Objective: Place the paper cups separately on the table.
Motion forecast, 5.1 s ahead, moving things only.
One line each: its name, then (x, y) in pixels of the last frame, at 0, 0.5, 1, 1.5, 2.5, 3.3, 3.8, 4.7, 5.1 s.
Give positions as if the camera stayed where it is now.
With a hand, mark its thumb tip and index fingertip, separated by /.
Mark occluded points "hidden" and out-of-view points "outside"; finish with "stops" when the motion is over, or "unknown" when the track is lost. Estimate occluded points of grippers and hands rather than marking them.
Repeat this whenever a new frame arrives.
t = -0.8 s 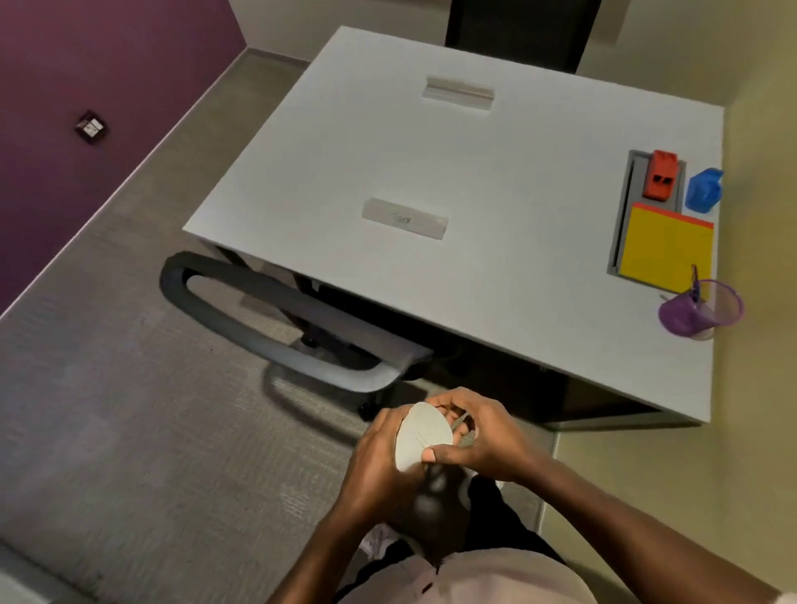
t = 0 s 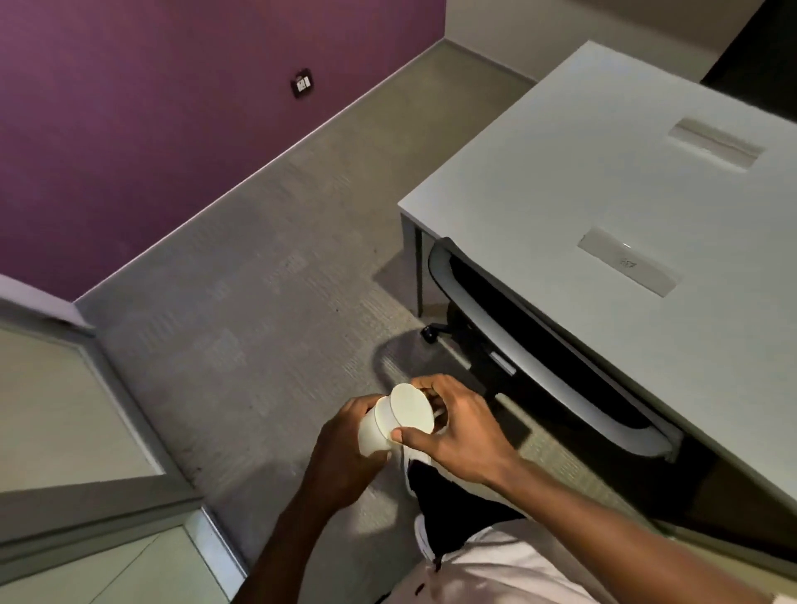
white paper cup: (406, 412) (333, 263) (310, 151) (402, 126) (545, 189) (559, 201) stops
white paper cup: (375, 431) (300, 292) (281, 184) (339, 135) (480, 111) (509, 100) (513, 94) (489, 36) (518, 6)
left hand: (389, 444)/(381, 394) (313, 314)/(303, 273) (282, 205)/(283, 167) (330, 155)/(347, 122) (462, 120)/(493, 107) (491, 103)/(526, 99) (495, 95)/(529, 94) (476, 54)/(504, 45) (506, 15)/(530, 11)
right hand: (391, 427)/(408, 379) (319, 261)/(346, 235) (292, 138)/(327, 132) (382, 106)/(423, 113) (527, 165)/(561, 182) (542, 177)/(575, 195) (530, 131)/(557, 148) (483, 9)/(516, 33) outside/(540, 3)

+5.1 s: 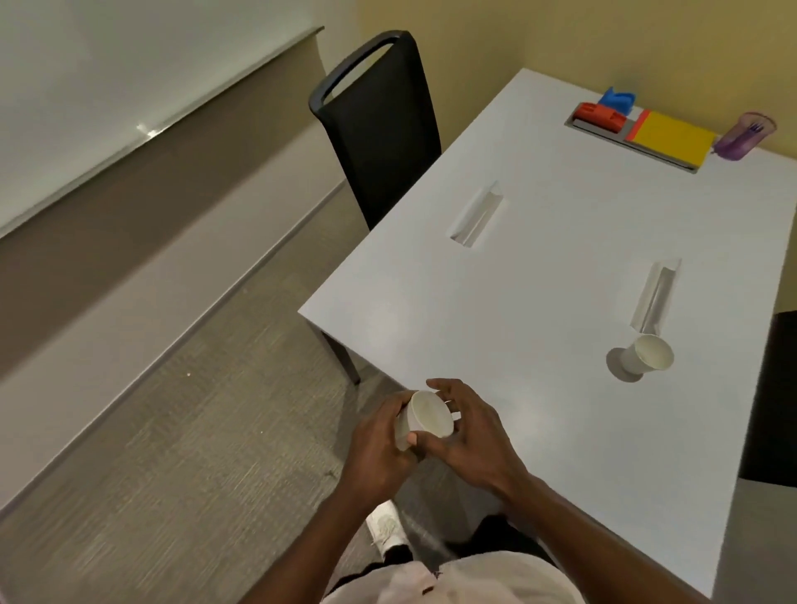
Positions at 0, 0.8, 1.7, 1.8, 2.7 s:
white paper cup: (423, 418) (444, 290) (446, 246) stops
left hand: (433, 439)/(418, 396) (403, 335)/(393, 293) (381, 327)/(375, 266) stops
right hand: (411, 434)/(430, 381) (424, 297)/(453, 273) (429, 255)/(459, 236) (428, 255)/(457, 235) (421, 252)/(460, 230)

